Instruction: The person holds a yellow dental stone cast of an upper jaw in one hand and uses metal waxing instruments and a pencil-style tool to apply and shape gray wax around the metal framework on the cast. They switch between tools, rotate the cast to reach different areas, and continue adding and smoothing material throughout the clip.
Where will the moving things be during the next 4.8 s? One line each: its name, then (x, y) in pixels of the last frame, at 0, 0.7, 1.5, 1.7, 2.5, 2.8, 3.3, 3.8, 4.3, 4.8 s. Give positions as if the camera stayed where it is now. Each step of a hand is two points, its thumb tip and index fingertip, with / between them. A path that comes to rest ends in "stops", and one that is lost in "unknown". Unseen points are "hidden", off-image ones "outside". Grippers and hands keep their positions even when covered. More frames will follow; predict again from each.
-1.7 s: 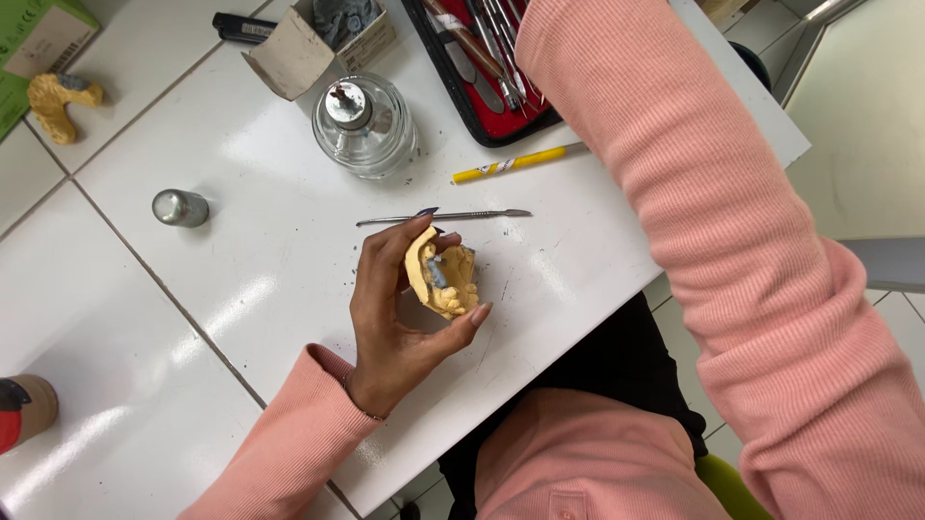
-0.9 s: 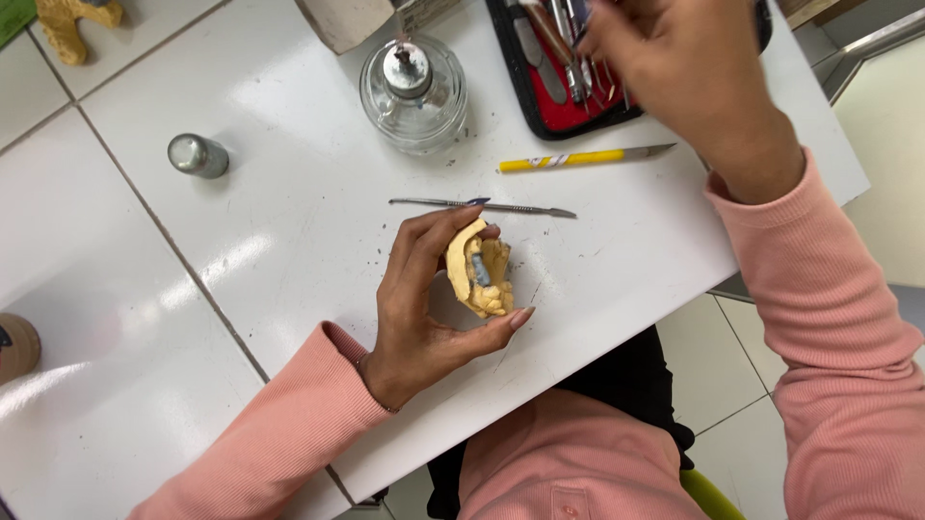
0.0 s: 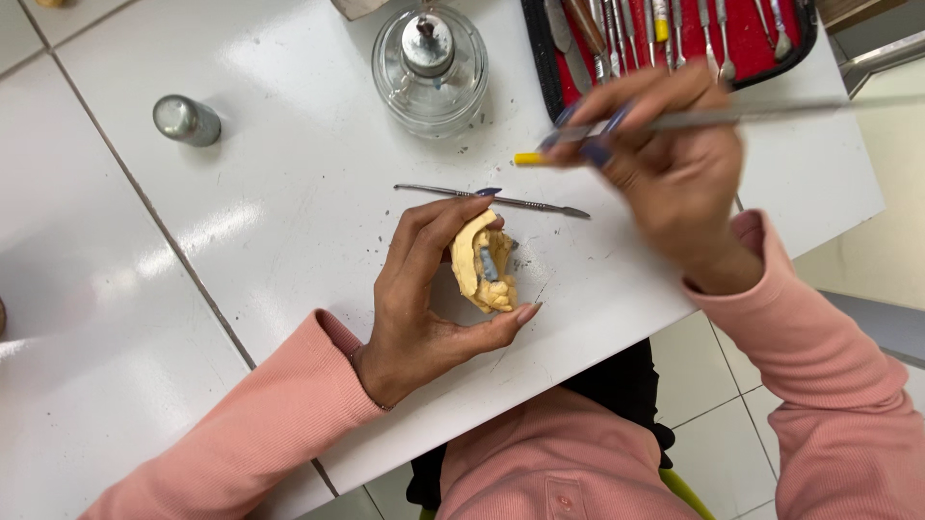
yellow dental stone cast: (484, 264) (465, 273) (463, 275) (461, 278) (457, 283) (462, 290) (466, 293) (469, 293) (454, 291) (460, 295)
double-ended metal wax spatula: (694, 118) (646, 240) (636, 267) (632, 279) (634, 297) (651, 304) (652, 310) (649, 320) (647, 272) (679, 281)
left hand: (529, 310)/(485, 201) (512, 324)/(471, 209) (503, 314)/(469, 219) (501, 312)/(467, 221) (497, 317)/(460, 223) (504, 322)/(462, 227) (508, 325)/(470, 234) (510, 324)/(472, 234) (504, 333)/(443, 219) (510, 342)/(456, 234)
right hand: (610, 145)/(637, 122) (538, 281)/(549, 261) (518, 290)/(525, 267) (509, 290)/(521, 267) (510, 296)/(512, 284) (518, 308)/(521, 294) (514, 306)/(526, 294) (517, 304)/(523, 298) (539, 295)/(552, 274) (570, 282)/(591, 259)

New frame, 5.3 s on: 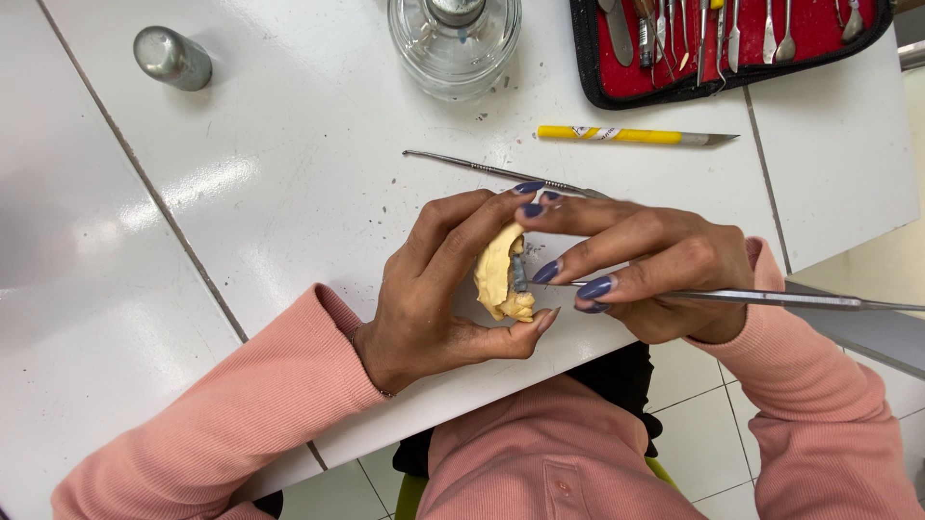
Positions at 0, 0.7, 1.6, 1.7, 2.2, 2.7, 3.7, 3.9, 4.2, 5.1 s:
yellow dental stone cast: (503, 272) (510, 268) (467, 266) (466, 272) (443, 243) (458, 247) (461, 247) (458, 247) (453, 249) (491, 297)
double-ended metal wax spatula: (737, 296) (741, 275) hidden hidden hidden hidden hidden hidden hidden (646, 217)
left hand: (549, 323)/(520, 201) (554, 318)/(524, 203) (527, 324)/(439, 197) (521, 330)/(436, 198) (489, 286)/(418, 172) (500, 290)/(436, 179) (501, 290)/(448, 180) (494, 291)/(441, 181) (487, 294)/(432, 180) (517, 334)/(509, 235)
right hand: (584, 303)/(614, 286) (576, 281)/(603, 270) outside outside (674, 6)/outside (691, 3)/(619, 22) (694, 15)/(620, 20) (693, 11)/(623, 17) outside/(621, 10) (622, 227)/(638, 209)

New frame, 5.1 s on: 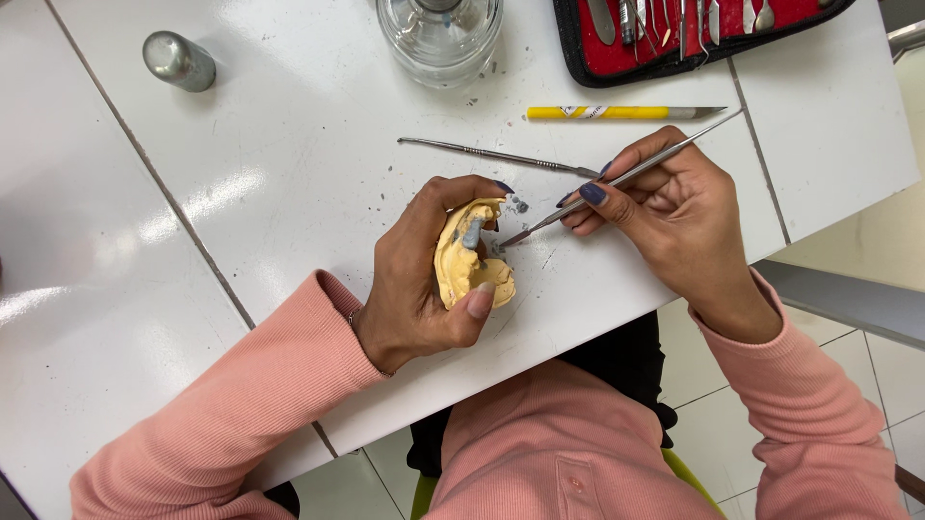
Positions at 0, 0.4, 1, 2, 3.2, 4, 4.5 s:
yellow dental stone cast: (470, 256) (452, 262) (457, 209) (491, 250) (474, 190) stops
double-ended metal wax spatula: (622, 179) (614, 177) hidden hidden (596, 36) (600, 28) (603, 31)
left hand: (494, 287)/(486, 198) (455, 296)/(450, 187) (521, 255)/(429, 160) (546, 305)/(499, 184) (533, 244)/(471, 137) (537, 241)/(477, 137) (539, 240)/(481, 139)
right hand: (599, 191)/(613, 172) (596, 190)/(604, 174) outside outside outside/(593, 44) (615, 16)/(584, 46) (618, 16)/(591, 51)

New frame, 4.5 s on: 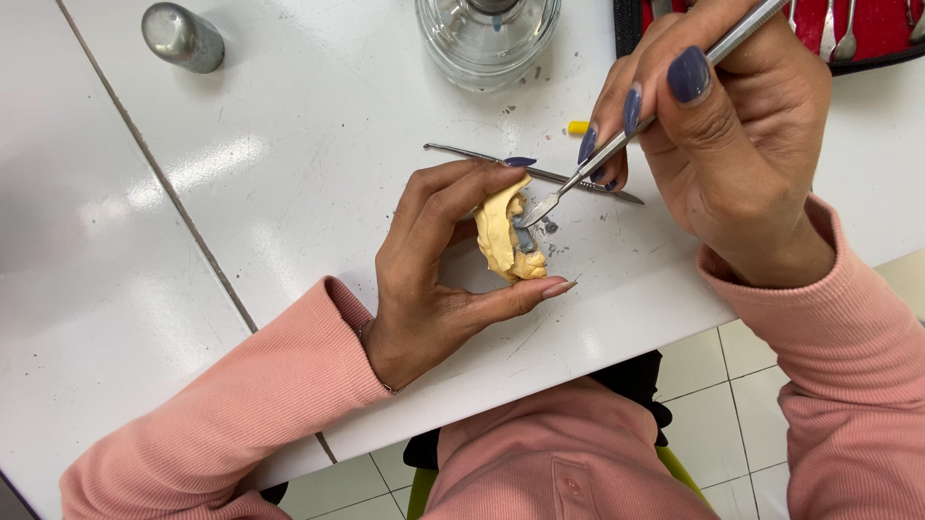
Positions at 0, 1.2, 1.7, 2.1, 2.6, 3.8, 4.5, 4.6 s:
double-ended metal wax spatula: (672, 92) (681, 110) (676, 103) (678, 95) (705, 60) (761, 122) (742, 155) (742, 155)
left hand: (563, 292)/(513, 184) (565, 292)/(517, 178) (565, 289)/(517, 177) (566, 290)/(518, 178) (568, 293)/(518, 184) (565, 299)/(497, 179) stops
right hand: (696, 85)/(651, 107) (687, 113)/(650, 125) (697, 94)/(655, 115) (702, 79)/(660, 104) (762, 44)/(710, 72) (756, 142)/(722, 112) (718, 193)/(736, 129) (719, 192)/(735, 129)

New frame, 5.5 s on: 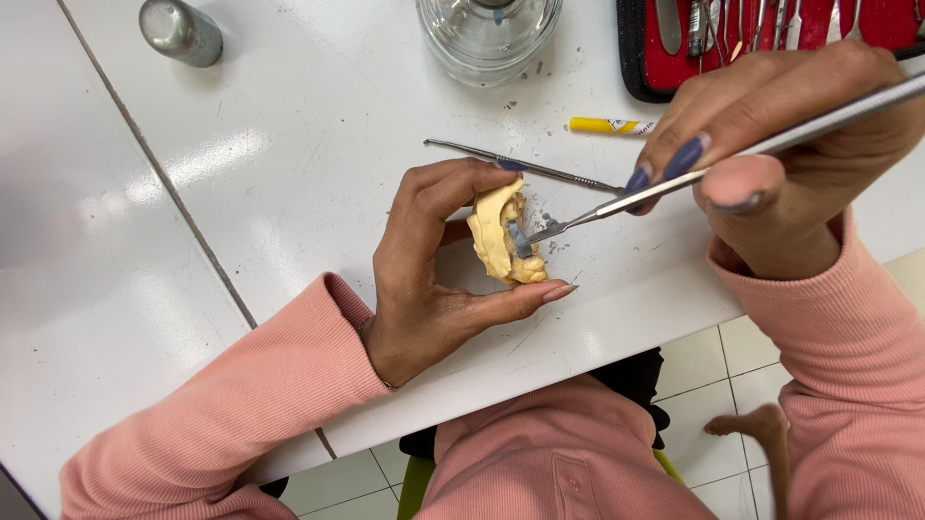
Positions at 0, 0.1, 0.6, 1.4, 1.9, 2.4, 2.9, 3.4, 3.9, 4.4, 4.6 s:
double-ended metal wax spatula: (740, 157) (759, 147) (740, 35) (747, 166) (751, 184) (750, 172) (755, 176) (752, 191) (751, 193) (754, 198) (755, 200)
right hand: (743, 189)/(739, 123) (776, 175)/(763, 108) (757, 82)/(734, 64) (759, 194)/(745, 136) (728, 226)/(705, 165) (732, 213)/(719, 141) (727, 214)/(713, 154) (716, 228)/(714, 173) (730, 235)/(723, 169) (728, 247)/(719, 180) (726, 242)/(718, 177)

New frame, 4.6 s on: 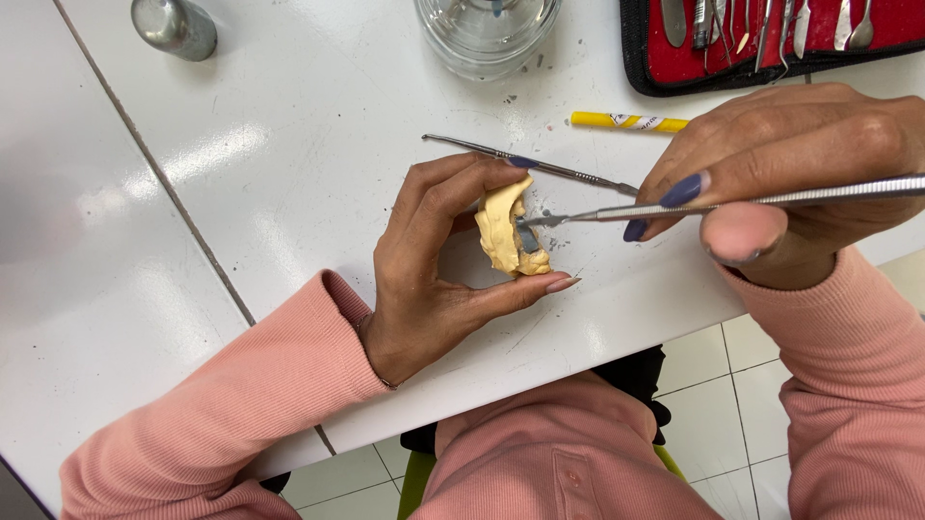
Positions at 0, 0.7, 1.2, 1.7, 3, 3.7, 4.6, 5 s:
yellow dental stone cast: (510, 231) (510, 228) (511, 227) (518, 233) (548, 246) (545, 252) (571, 238) (566, 243)
double-ended metal wax spatula: (759, 202) (766, 211) (767, 216) (779, 182) (703, 55) (692, 58) (712, 62) (715, 66)
left hand: (563, 287)/(514, 177) (565, 285)/(516, 175) (565, 284)/(516, 174) (569, 295)/(526, 180) (556, 329)/(551, 176) (511, 298)/(561, 193) (523, 259)/(552, 211) (559, 327)/(526, 143)
right hand: (728, 246)/(721, 178) (729, 257)/(713, 194) (727, 256)/(713, 196) (787, 209)/(757, 155) (658, 47)/(646, 24) (656, 44)/(643, 29) (673, 55)/(663, 26) (675, 55)/(661, 17)

